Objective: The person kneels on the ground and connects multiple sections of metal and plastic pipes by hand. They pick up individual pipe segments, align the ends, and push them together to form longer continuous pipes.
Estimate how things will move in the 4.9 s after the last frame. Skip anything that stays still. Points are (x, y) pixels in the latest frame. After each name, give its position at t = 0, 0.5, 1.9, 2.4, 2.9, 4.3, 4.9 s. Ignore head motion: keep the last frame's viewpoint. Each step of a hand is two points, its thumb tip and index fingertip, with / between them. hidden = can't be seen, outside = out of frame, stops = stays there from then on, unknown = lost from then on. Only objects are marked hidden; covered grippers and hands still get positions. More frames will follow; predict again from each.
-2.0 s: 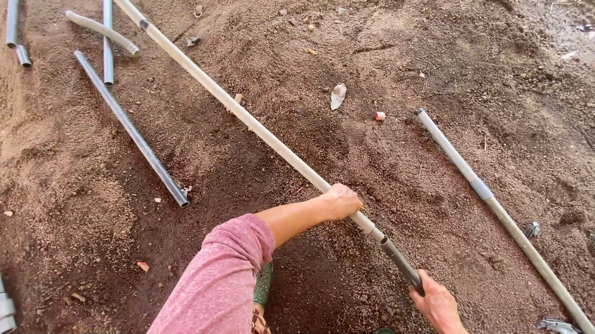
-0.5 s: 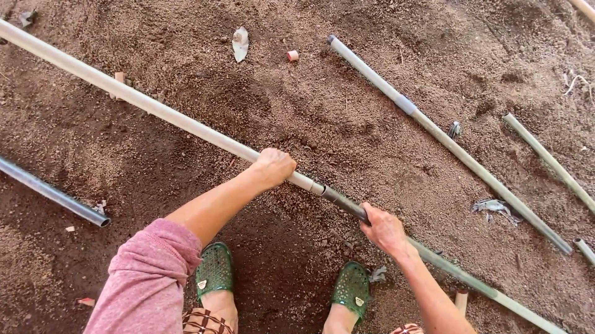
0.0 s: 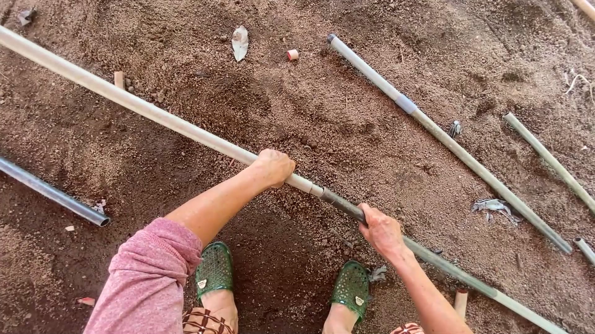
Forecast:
long white plastic pipe: (163, 117) (165, 125) (249, 164) (265, 187) (279, 206) (225, 159) (257, 184)
long dark grey and green segmented pipe: (479, 286) (485, 288) (514, 306) (516, 323) outside outside outside
left hand: (278, 175)/(280, 173) (279, 179)/(282, 174) (269, 186)/(269, 181) unknown
right hand: (361, 226)/(361, 212) (360, 226)/(359, 209) (322, 220)/(327, 215) (322, 237)/(321, 231) (330, 255)/(329, 247) (336, 228)/(334, 225) (313, 235)/(317, 223)

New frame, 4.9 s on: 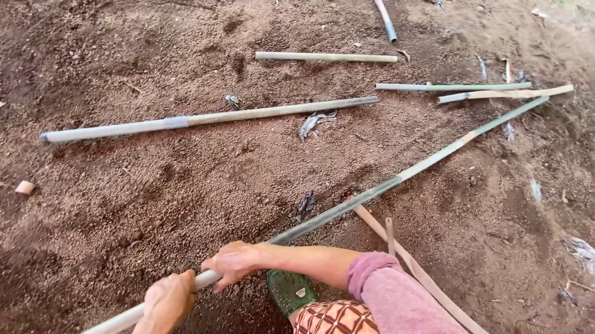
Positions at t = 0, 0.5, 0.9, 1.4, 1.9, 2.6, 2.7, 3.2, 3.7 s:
long white plastic pipe: (125, 319) (159, 299) (166, 301) (172, 298) (120, 324) outside outside outside outside
long dark grey and green segmented pipe: (400, 178) (402, 174) (403, 176) (404, 179) (403, 177) (404, 180) (405, 180) (399, 183) (362, 204)
left hand: (190, 290)/(186, 287) (156, 307)/(151, 308) (156, 317)/(156, 307) (162, 316)/(164, 303) (161, 307)/(165, 303) (145, 309)/(148, 307) (145, 307)/(149, 307) (144, 301)/(146, 299) (143, 299)/(146, 293)
right hand: (216, 293)/(213, 277) (226, 279)/(219, 276) (226, 286)/(217, 276) (243, 274)/(236, 270) (237, 277)/(232, 264) (236, 281)/(228, 274) (237, 281)/(229, 276) (238, 282)/(230, 268) (241, 272)/(233, 259)

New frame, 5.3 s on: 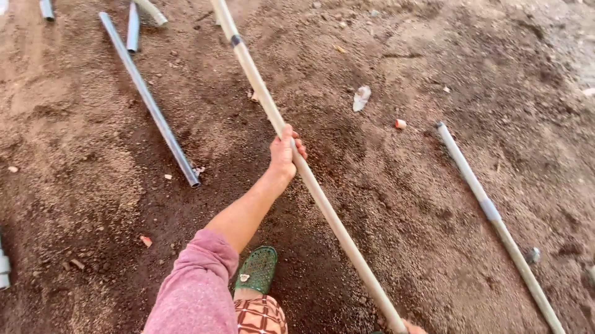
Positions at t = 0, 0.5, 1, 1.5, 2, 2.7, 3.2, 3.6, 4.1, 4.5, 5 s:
long white plastic pipe: (270, 107) (329, 115) (322, 118) (336, 180) (378, 240) (401, 271) (406, 254) (398, 213) (418, 108) (385, 105) (380, 97)
long dark grey and green segmented pipe: (414, 329) outside outside outside outside outside outside outside outside outside outside
left hand: (293, 126)/(295, 136) (380, 220)/(372, 215) (383, 250)/(388, 243) (361, 255)/(365, 244) (376, 273)/(369, 259) (403, 323)/(411, 288) (410, 313)/(410, 294) (443, 317)/(448, 300) (516, 331)/(490, 324) (463, 270)/(464, 272) (466, 284)/(470, 288)
right hand: (396, 329)/(399, 316) (402, 288)/(411, 279) (400, 292)/(407, 275) (393, 292)/(397, 284) (395, 316)/(398, 303) outside outside outside (497, 331)/(499, 319) outside/(482, 323) (462, 328)/(467, 312)

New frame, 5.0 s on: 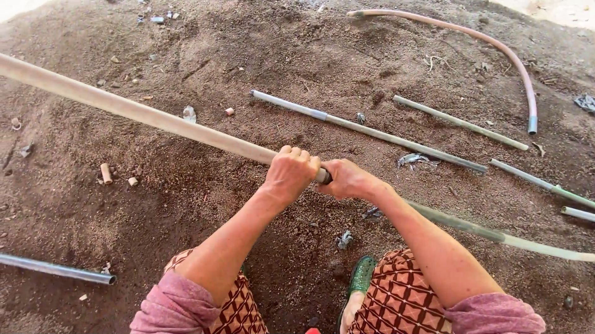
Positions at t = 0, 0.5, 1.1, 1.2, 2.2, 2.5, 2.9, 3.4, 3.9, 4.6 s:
long white plastic pipe: (144, 114) (128, 119) (125, 79) (117, 69) (68, 72) (85, 74) (98, 68) (97, 59) (96, 65) (101, 73)
long dark grey and green segmented pipe: (502, 238) (508, 240) (507, 237) (505, 237) (471, 234) (473, 227) (478, 232) (477, 232) (472, 225) (458, 219)
left hand: (302, 168)/(303, 167) (292, 173)/(291, 179) (280, 135)/(273, 132) (268, 135)/(258, 138) (249, 115)/(254, 119) (254, 112)/(258, 115) (262, 113)/(266, 117) (264, 114)/(273, 118) (258, 113)/(268, 117) (259, 112)/(271, 118)
right hand: (320, 191)/(318, 181) (325, 196)/(319, 189) (327, 175)/(324, 169) (323, 170)/(324, 159) (286, 173)/(289, 160) (298, 168)/(302, 156) (303, 171)/(303, 166) (302, 173)/(297, 165) (297, 165)/(297, 155) (311, 175)/(312, 169)

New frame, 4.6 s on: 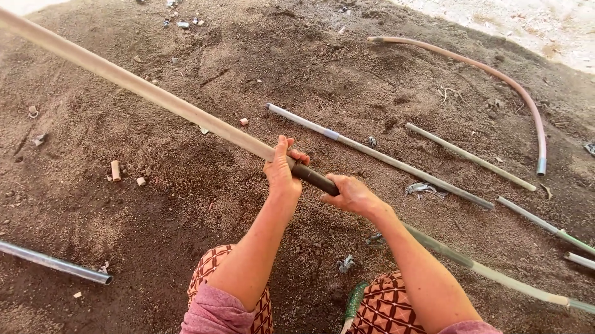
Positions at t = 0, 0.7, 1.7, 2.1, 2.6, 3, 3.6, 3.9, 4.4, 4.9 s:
long white plastic pipe: (135, 85) (126, 73) (118, 70) (101, 86) (103, 91) (86, 79) (80, 80) (86, 76) (78, 96) (71, 78)
long dark grey and green segmented pipe: (471, 264) (471, 271) (442, 252) (460, 249) (470, 251) (435, 233) (451, 247) (455, 258) (450, 244) (462, 260)
left hand: (281, 135)/(291, 142) (278, 132)/(292, 138) (266, 128)/(279, 134) (226, 119)/(243, 124) (211, 116)/(230, 121) (262, 134)/(271, 141) (232, 128)/(243, 134) (233, 127)/(243, 133) (226, 131)/(234, 135) (219, 124)/(228, 123)
right hand: (325, 201)/(325, 194) (317, 199)/(316, 191) (326, 198)/(326, 173) (383, 235)/(385, 200) (411, 244)/(410, 227) (375, 222)/(378, 209) (368, 230)/(364, 211) (366, 232)/(365, 218) (374, 223)/(372, 204) (356, 227)/(355, 216)

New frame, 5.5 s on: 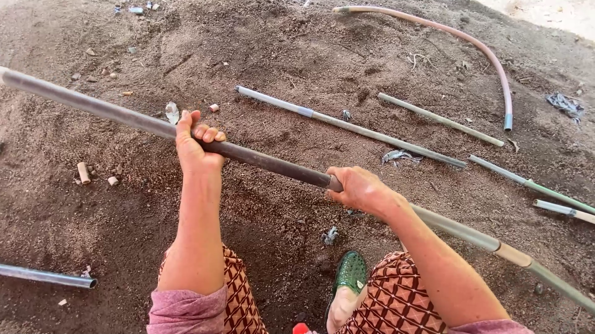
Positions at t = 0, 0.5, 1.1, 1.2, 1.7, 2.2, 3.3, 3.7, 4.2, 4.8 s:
long white plastic pipe: (2, 74) (30, 129) (58, 142) (62, 138) (67, 147) (68, 141) (62, 147) (63, 163) (69, 158) (69, 153)
long dark grey and green segmented pipe: (418, 212) (406, 184) (405, 210) (406, 211) (401, 212) (405, 221) (395, 211) (393, 208) (396, 222) (395, 219)
left hand: (186, 115)/(195, 116) (197, 136)/(202, 135) (250, 161)/(257, 166) (251, 162)/(257, 166) (249, 167)/(254, 169) (247, 169)/(251, 169) (273, 185)/(268, 162) (306, 207)/(302, 202) (304, 214)/(302, 210) (303, 208)/(304, 205)
right hand: (330, 198)/(329, 187) (338, 181)/(340, 175) (329, 209)/(330, 203) (330, 211)/(331, 207) (336, 209)/(341, 201) (328, 220)/(330, 212) (319, 207)/(324, 203) (322, 210)/(321, 197) (330, 221)/(331, 210) (329, 218)/(332, 209)

